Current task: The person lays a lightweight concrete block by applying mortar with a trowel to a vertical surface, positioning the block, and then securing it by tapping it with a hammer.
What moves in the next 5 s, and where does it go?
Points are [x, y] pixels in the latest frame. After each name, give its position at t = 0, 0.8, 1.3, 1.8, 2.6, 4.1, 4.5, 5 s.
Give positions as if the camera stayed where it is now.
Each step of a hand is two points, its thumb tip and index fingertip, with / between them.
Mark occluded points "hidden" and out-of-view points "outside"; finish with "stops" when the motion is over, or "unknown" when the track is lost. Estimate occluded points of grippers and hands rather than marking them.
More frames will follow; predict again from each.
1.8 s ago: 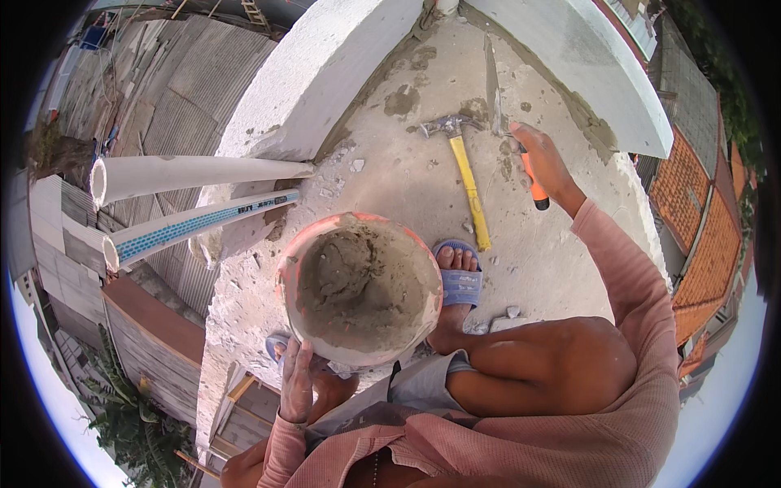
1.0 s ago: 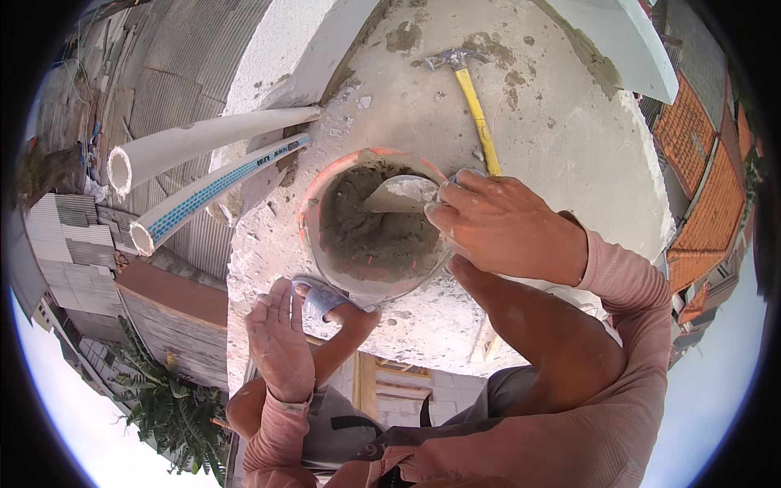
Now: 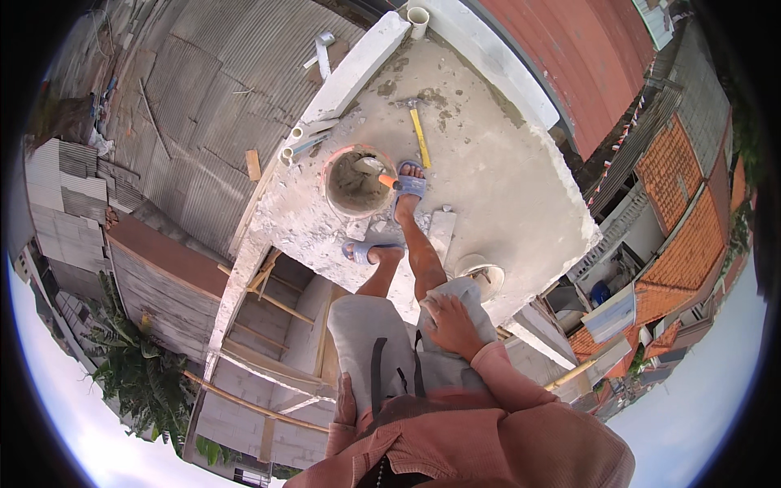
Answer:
left hand: [348, 380]/[347, 366] [373, 335]/[388, 328] [414, 311]/[407, 315] [498, 245]/[432, 245] [426, 204]/[414, 228] [422, 203]/[415, 220] [429, 196]/[422, 215] [453, 190]/[442, 207]
right hand: [428, 324]/[425, 302] [474, 304]/[494, 262] [512, 227]/[512, 192] [522, 212]/[522, 185] [499, 234]/[510, 201] [494, 239]/[508, 203] [488, 175]/[504, 135] [499, 145]/[503, 121]

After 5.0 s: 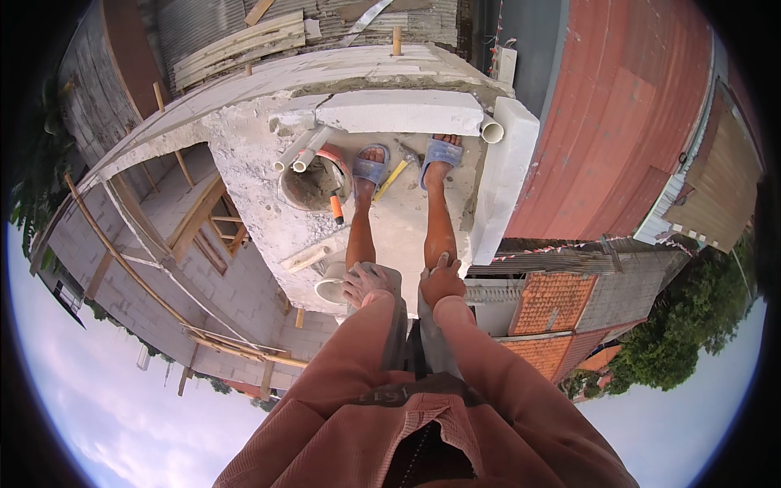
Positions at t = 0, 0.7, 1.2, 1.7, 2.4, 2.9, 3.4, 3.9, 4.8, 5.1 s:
claw hammer with yellow handle: [393, 176] [393, 176] [393, 176] [393, 176] [393, 176] [395, 177] [402, 170] [420, 170] [432, 159] [435, 161]
left hand: [374, 265]/[357, 266] [376, 264]/[357, 269] [377, 276]/[351, 263] [373, 293]/[331, 277] [371, 294]/[326, 273] [358, 312]/[320, 283] [367, 284]/[338, 250] [417, 140]/[431, 97] [411, 143]/[424, 103] [411, 144]/[425, 103]
right hand: [428, 271]/[448, 255] [431, 270]/[451, 251] [427, 268]/[447, 251] [418, 267]/[438, 250] [423, 257]/[440, 245] [390, 172]/[399, 181] [399, 161]/[400, 163] [423, 161]/[420, 163] [436, 150]/[433, 149] [441, 151]/[438, 149]

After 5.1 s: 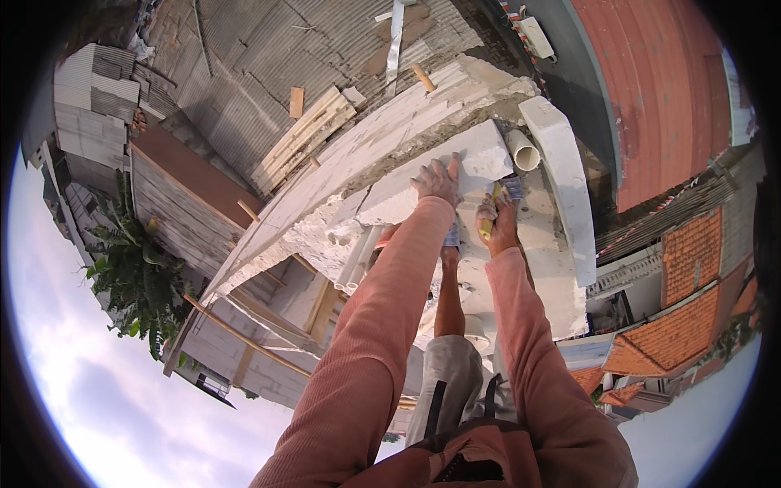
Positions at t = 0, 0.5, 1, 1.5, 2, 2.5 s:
claw hammer with yellow handle: [491, 207] [487, 203] [485, 205] [488, 206] [490, 241] [481, 243]
right hand: [493, 192]/[489, 193] [490, 189]/[485, 189] [487, 190]/[482, 189] [489, 187]/[484, 186] [490, 232]/[484, 233] [479, 235]/[472, 236]

